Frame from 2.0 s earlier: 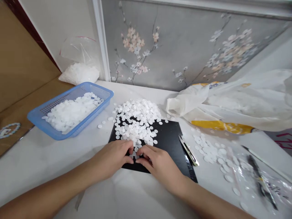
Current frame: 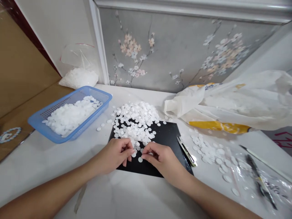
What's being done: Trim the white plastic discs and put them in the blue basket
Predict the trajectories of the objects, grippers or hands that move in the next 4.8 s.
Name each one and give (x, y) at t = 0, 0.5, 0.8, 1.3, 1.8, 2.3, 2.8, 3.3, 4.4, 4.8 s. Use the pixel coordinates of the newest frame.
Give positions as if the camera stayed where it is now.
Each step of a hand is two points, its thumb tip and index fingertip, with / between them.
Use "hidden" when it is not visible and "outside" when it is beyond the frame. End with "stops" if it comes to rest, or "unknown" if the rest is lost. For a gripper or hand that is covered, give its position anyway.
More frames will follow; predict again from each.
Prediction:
left hand: (136, 149)/(131, 154) (131, 148)/(132, 149) (133, 150)/(135, 153) (130, 153)/(136, 157) (131, 149)/(136, 153) (134, 151)/(137, 154) (134, 152)/(136, 156) (128, 151)/(129, 157) (132, 145)/(129, 148) (135, 145)/(138, 149)
right hand: (143, 155)/(144, 158) (145, 151)/(142, 154) (146, 155)/(147, 157) (145, 152)/(143, 153) (150, 155)/(149, 158) (146, 154)/(143, 156) (149, 148)/(153, 151) (149, 150)/(150, 152) (145, 148)/(145, 147) (144, 147)/(144, 150)

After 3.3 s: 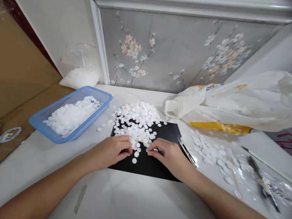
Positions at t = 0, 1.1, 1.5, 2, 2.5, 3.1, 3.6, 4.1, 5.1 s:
metal thread snips: (188, 152) (188, 152) (188, 152) (188, 152) (188, 152) (188, 152) (188, 152) (188, 152) (188, 144)
left hand: (128, 152)/(130, 157) (133, 146)/(129, 148) (136, 145)/(138, 149) (139, 147)/(139, 150) (146, 157)/(138, 160) (132, 142)/(126, 144) (128, 139)/(124, 142) (129, 139)/(125, 145) (136, 151)/(132, 155)
right hand: (150, 150)/(151, 153) (146, 149)/(146, 147) (144, 148)/(144, 150) (146, 150)/(144, 150) (139, 153)/(143, 157) (157, 164)/(160, 168) (134, 161)/(138, 151) (138, 152)/(134, 155) (157, 140)/(155, 144)

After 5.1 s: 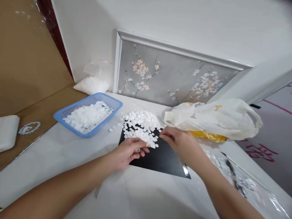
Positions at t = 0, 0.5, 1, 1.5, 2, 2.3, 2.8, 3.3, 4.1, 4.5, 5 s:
metal thread snips: (185, 146) (185, 142) (161, 153) (158, 153) (158, 155) (158, 155) (179, 141) (186, 149) stops
white plastic disc: hidden (154, 155) (152, 150) (153, 152) (154, 152) (154, 152) (151, 147) hidden hidden hidden hidden
left hand: (150, 144)/(145, 148) (158, 154)/(154, 153) (155, 148)/(150, 151) (156, 150)/(152, 153) (158, 151)/(154, 155) (158, 150)/(153, 155) (154, 143)/(149, 150) (140, 123)/(132, 137) (147, 153)/(149, 153) (146, 147)/(146, 152) (150, 142)/(142, 149)
right hand: (164, 138)/(162, 141) (183, 143)/(181, 146) (164, 153)/(155, 144) (162, 156)/(153, 148) (162, 156)/(152, 148) (161, 156)/(152, 149) (178, 140)/(176, 138) (158, 146)/(155, 144) (158, 152)/(156, 151) (159, 150)/(161, 153) (158, 149)/(159, 149)

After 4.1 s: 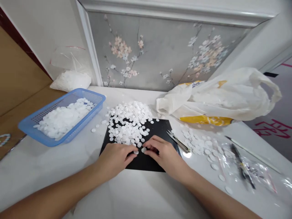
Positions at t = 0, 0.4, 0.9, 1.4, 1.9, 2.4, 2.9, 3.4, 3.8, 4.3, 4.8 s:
left hand: (134, 154)/(137, 153) (131, 148)/(133, 152) (132, 143)/(124, 152) (128, 147)/(127, 147) (133, 157)/(132, 158) (128, 157)/(126, 158) (131, 151)/(132, 153) (131, 150)/(130, 155) (131, 148)/(128, 151) (132, 147)/(133, 146) (127, 150)/(128, 152)
right hand: (147, 150)/(143, 151) (147, 149)/(148, 152) (146, 147)/(147, 148) (145, 149)/(146, 149) (144, 148)/(145, 153) (141, 156)/(144, 157) (143, 143)/(141, 145) (145, 143)/(146, 144) (140, 146)/(141, 147) (141, 139)/(138, 139) (141, 151)/(142, 154)

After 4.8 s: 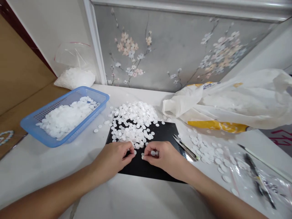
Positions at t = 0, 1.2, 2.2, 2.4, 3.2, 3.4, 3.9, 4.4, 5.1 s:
left hand: (131, 154)/(131, 156) (132, 156)/(132, 157) (132, 138)/(123, 148) (134, 147)/(133, 150) (132, 147)/(137, 151) (130, 143)/(135, 148) (128, 146)/(135, 149) (136, 149)/(137, 147) (130, 143)/(126, 147)
right hand: (145, 156)/(147, 158) (152, 145)/(151, 149) (149, 159)/(150, 159) (152, 153)/(152, 153) (151, 142)/(147, 145) (151, 140)/(149, 145) (156, 139)/(149, 143) (148, 146)/(148, 147) (147, 152)/(150, 155)

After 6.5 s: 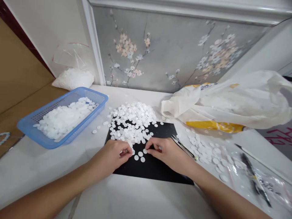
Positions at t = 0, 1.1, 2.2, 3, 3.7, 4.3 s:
left hand: (130, 153)/(131, 158) (131, 154)/(134, 155) (132, 150)/(134, 156) (125, 146)/(123, 146) (131, 153)/(135, 157) (134, 148)/(129, 150)
right hand: (149, 150)/(147, 152) (153, 143)/(155, 143) (143, 151)/(144, 155) (147, 146)/(147, 147) (142, 153)/(141, 158) (147, 144)/(146, 143)

